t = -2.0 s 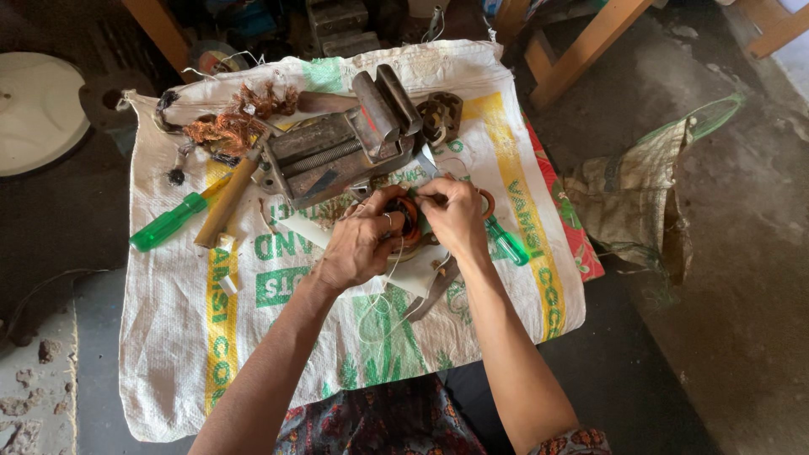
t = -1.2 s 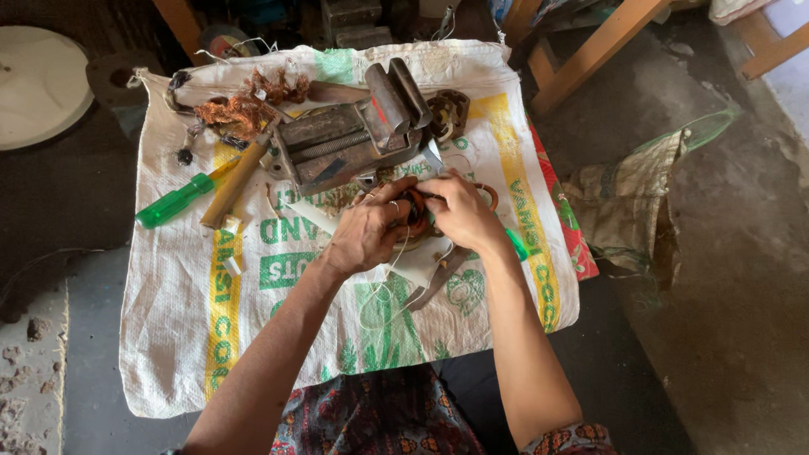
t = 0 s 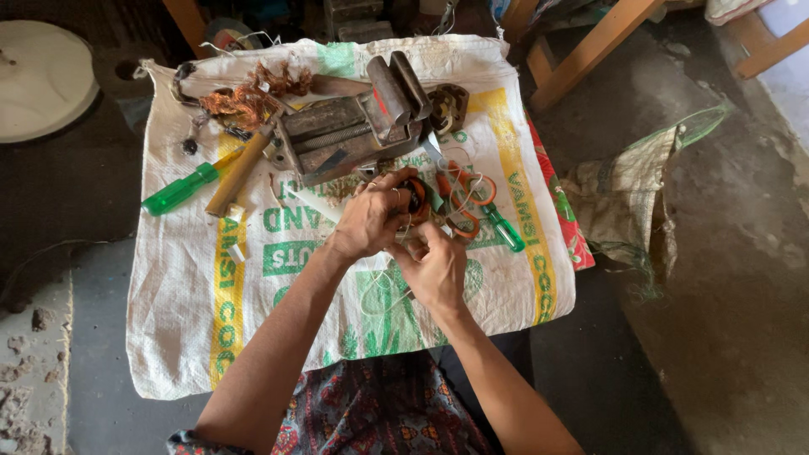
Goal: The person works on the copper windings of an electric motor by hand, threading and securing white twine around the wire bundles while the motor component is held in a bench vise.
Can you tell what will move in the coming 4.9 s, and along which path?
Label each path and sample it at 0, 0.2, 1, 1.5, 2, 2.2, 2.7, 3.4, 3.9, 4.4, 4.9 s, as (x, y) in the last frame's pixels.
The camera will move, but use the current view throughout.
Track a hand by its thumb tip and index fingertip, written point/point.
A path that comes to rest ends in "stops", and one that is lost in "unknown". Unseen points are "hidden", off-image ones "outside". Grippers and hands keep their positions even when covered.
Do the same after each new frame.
copper-wound motor stator: (407, 202) (405, 203) (394, 196) (402, 197) (386, 200) (395, 203) (393, 204) (389, 203) stops
white twine: (391, 268) (390, 267) (397, 278) (398, 273) (389, 260) (395, 243) (387, 251) (390, 248) (384, 248) (385, 250) (389, 257)
left hand: (402, 219)/(405, 212) (405, 214)/(412, 207) (403, 220)/(400, 217) (401, 210)/(403, 214) (395, 223)/(399, 222) (398, 230)/(394, 222) (388, 225)/(390, 219) (374, 221)/(372, 208) (371, 219)/(371, 209) (367, 220)/(371, 206) (318, 201)/(349, 190)
right hand: (396, 238)/(411, 240) (407, 228)/(408, 236) (409, 184)/(416, 193) (403, 212)/(403, 213) (394, 191)/(400, 202) (405, 177)/(408, 188) (444, 181)/(440, 184) (453, 210)/(456, 192) (440, 200)/(436, 176) (441, 207)/(433, 168) (454, 186)/(457, 168)

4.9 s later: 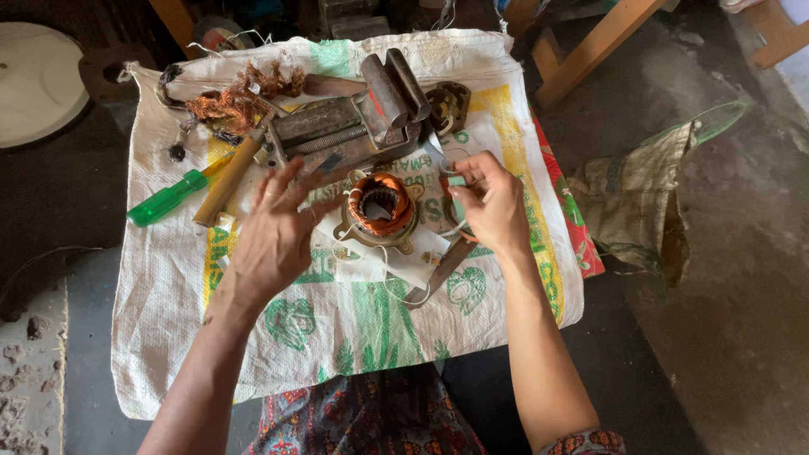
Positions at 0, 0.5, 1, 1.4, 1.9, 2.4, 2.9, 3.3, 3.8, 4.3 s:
small white insulation paper piece: (432, 243) (432, 243) (432, 243) (432, 243) (432, 243) (458, 172) hidden hidden hidden hidden
left hand: (309, 210)/(342, 197) (426, 208)/(376, 153) (415, 201)/(391, 170) (411, 195)/(388, 166) (417, 200)/(391, 169) (410, 243)/(348, 160) (394, 250)/(373, 146) (400, 250)/(361, 140) (397, 246)/(350, 141) (398, 247)/(352, 138)
right hand: (454, 190)/(458, 171) (442, 192)/(453, 186) (434, 206)/(435, 195) (439, 220)/(432, 194) (444, 214)/(434, 191) (451, 189)/(452, 172) (430, 199)/(413, 185) (405, 226)/(390, 183) (397, 217)/(386, 180) (410, 222)/(394, 176)

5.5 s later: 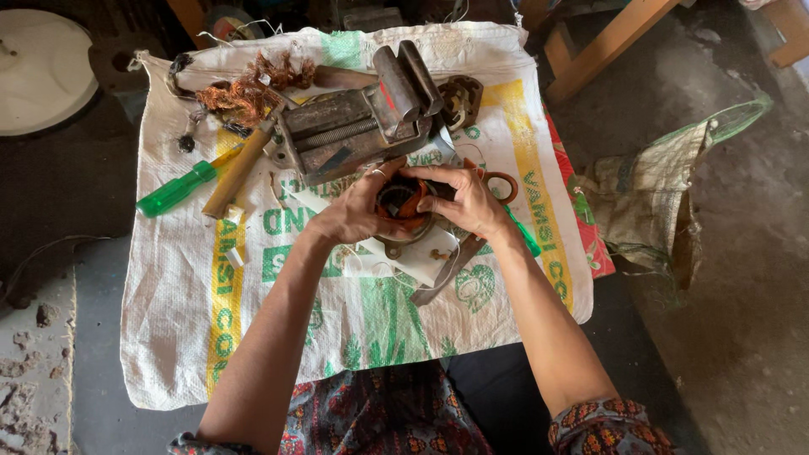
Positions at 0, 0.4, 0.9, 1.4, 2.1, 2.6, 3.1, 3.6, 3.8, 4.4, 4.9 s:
left hand: (408, 245)/(403, 160) (409, 247)/(403, 162) (414, 231)/(396, 169) (409, 225)/(403, 217) (395, 236)/(390, 215) (394, 232)/(393, 222) (395, 225)/(395, 216) (391, 234)/(378, 211) (389, 235)/(383, 224) (388, 240)/(384, 229) (383, 229)/(375, 212)
right hand: (416, 209)/(407, 173) (415, 209)/(408, 174) (460, 193)/(451, 143) (433, 226)/(426, 199) (435, 225)/(430, 216) (437, 224)/(429, 219) (429, 224)/(424, 217) (416, 220)/(416, 217) (417, 224)/(417, 221) (410, 222)/(407, 221) (409, 222)/(410, 221)

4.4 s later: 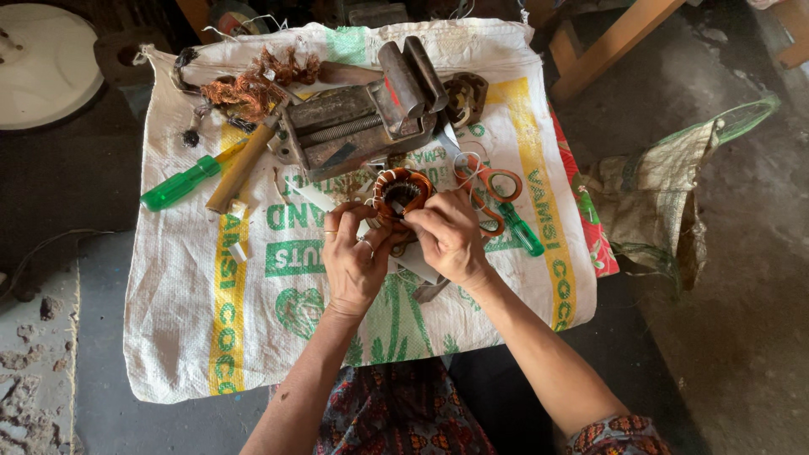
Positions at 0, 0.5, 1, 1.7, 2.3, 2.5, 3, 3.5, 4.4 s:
white twine: (404, 268) (409, 271) (411, 270) (419, 270) (414, 271) (414, 270) (417, 271) (419, 266) (424, 279)
left hand: (392, 237)/(388, 225) (387, 225)/(379, 207) (390, 231)/(390, 217) (394, 221)/(396, 214) (401, 222)/(396, 216) (401, 219)/(398, 208) (407, 212)/(406, 197) (411, 213)/(419, 200) (410, 230)/(420, 195)
right hand: (414, 218)/(411, 217) (413, 218)/(415, 217) (420, 221)/(415, 217) (435, 221)/(440, 209) (448, 205)/(440, 200) (447, 207)/(442, 202) (436, 206)/(441, 190) (434, 198)/(433, 187) (441, 201)/(439, 190)

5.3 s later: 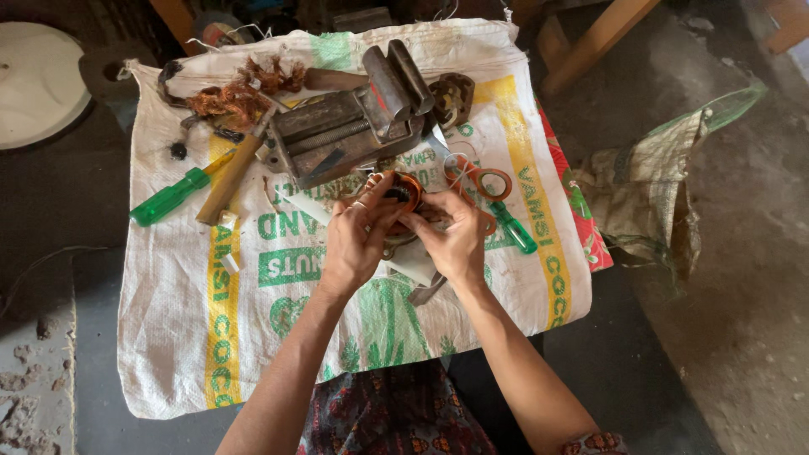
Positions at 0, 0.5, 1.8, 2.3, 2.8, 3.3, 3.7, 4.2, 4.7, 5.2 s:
white twine: (407, 276) (407, 275) (401, 275) (401, 275) (401, 275) (401, 275) (401, 275) (401, 275) (401, 275) (429, 223)
left hand: (392, 216)/(385, 174) (392, 216)/(391, 182) (380, 212)/(343, 159) (390, 215)/(363, 165) (385, 218)/(367, 167) (386, 223)/(356, 163) (388, 223)/(353, 166) (386, 222)/(354, 168) (341, 202)/(324, 170) (371, 149)/(372, 144)
right hand: (407, 216)/(416, 200) (409, 216)/(410, 185) (411, 221)/(387, 200) (408, 218)/(390, 208) (404, 220)/(391, 203) (412, 220)/(403, 210) (413, 218)/(404, 210) (412, 217)/(403, 209) (424, 218)/(446, 177) (424, 230)/(437, 215)

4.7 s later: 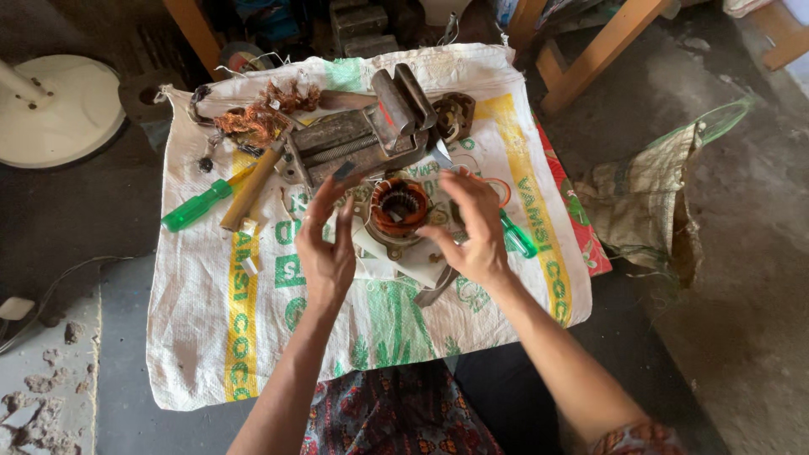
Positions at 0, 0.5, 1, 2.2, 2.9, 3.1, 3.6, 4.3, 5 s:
white twine: (407, 277) (434, 227) (424, 241) (398, 226) (427, 236) (427, 242) (400, 243) (437, 236) (431, 253)
left hand: (351, 207)/(336, 179) (379, 159)/(380, 155) (325, 170)/(354, 176) (399, 269)/(391, 253) (391, 229)/(394, 216) (394, 228)/(396, 216) (390, 229)/(391, 221) stops
right hand: (428, 221)/(447, 182) (430, 235)/(442, 221) (440, 210)/(448, 190) (414, 225)/(408, 233) (420, 158)/(418, 182) (416, 173)/(419, 201) (400, 266)/(407, 281) (440, 161)/(439, 191) (466, 227)/(441, 243)

